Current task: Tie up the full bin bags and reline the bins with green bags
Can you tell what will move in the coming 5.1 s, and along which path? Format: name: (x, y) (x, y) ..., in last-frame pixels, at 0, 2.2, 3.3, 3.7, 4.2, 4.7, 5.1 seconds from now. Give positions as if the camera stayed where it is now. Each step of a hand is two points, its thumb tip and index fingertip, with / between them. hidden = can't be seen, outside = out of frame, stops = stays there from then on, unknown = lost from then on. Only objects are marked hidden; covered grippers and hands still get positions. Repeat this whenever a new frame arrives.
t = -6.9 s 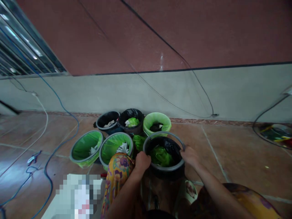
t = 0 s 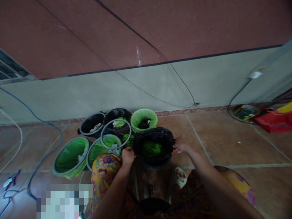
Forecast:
black bin bag with red drawstring: (154, 147) (153, 147) (153, 154) (154, 151) stops
left hand: (133, 150)/(134, 149) (141, 133)/(141, 136) (164, 137)/(166, 133) (153, 144)/(157, 140) (155, 140)/(157, 143) (149, 135)/(151, 137) (152, 136)/(154, 139)
right hand: (172, 148)/(171, 146) (171, 143)/(166, 138) (150, 140)/(149, 138) (153, 132)/(154, 140) (157, 128)/(158, 130) (165, 156)/(169, 155) (158, 134)/(160, 141)

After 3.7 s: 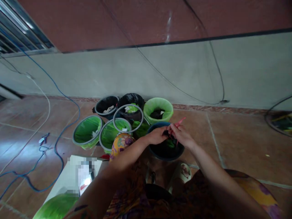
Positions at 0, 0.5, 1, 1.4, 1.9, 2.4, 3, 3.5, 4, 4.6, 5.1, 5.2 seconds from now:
left hand: (167, 136)/(172, 132) (169, 132)/(169, 136) (163, 125)/(165, 128) (166, 127)/(167, 131) (169, 134)/(170, 138) (171, 139)/(173, 141) (169, 134)/(170, 138) (167, 133)/(169, 134) (166, 136)/(170, 138) (169, 136)/(169, 137) (165, 132)/(166, 136) (164, 132)/(164, 135)
right hand: (170, 124)/(168, 132) (177, 120)/(176, 122) (177, 151)/(182, 150) (175, 127)/(176, 134) (170, 136)/(170, 139) (171, 128)/(169, 131) (175, 121)/(180, 118) (168, 141)/(167, 146) (168, 135)/(164, 135) (168, 137)/(167, 136) (172, 134)/(175, 138) (175, 136)/(176, 140)

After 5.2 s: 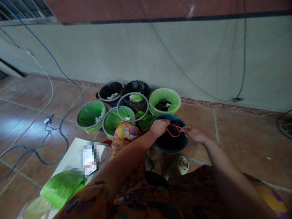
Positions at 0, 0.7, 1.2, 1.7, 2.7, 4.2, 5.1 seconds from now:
left hand: (169, 125)/(169, 128) (172, 120)/(169, 124) (176, 129)/(174, 130) (171, 126)/(172, 127) (169, 126)/(173, 126) (170, 133)/(173, 131) (167, 133)/(169, 135)
right hand: (180, 130)/(181, 133) (178, 128)/(181, 134) (181, 116)/(175, 120) (175, 127)/(173, 129) (173, 127)/(170, 129) (175, 133)/(173, 130) (175, 132)/(172, 135)

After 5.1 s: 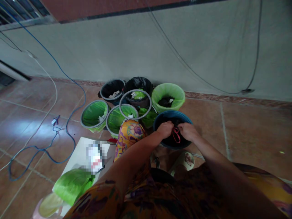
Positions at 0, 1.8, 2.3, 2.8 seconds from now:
black bin bag with red drawstring: (174, 133) (173, 127) (172, 125) (176, 120)
left hand: (171, 130)/(173, 132) (168, 136)/(167, 132) (166, 127)/(167, 125) (176, 130)/(170, 113)
right hand: (179, 129)/(177, 131) (175, 131)/(172, 127) unknown

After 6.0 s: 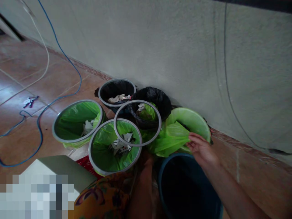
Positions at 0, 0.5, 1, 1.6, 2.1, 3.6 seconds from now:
green bin bag: (170, 139) (236, 183) hidden hidden hidden outside

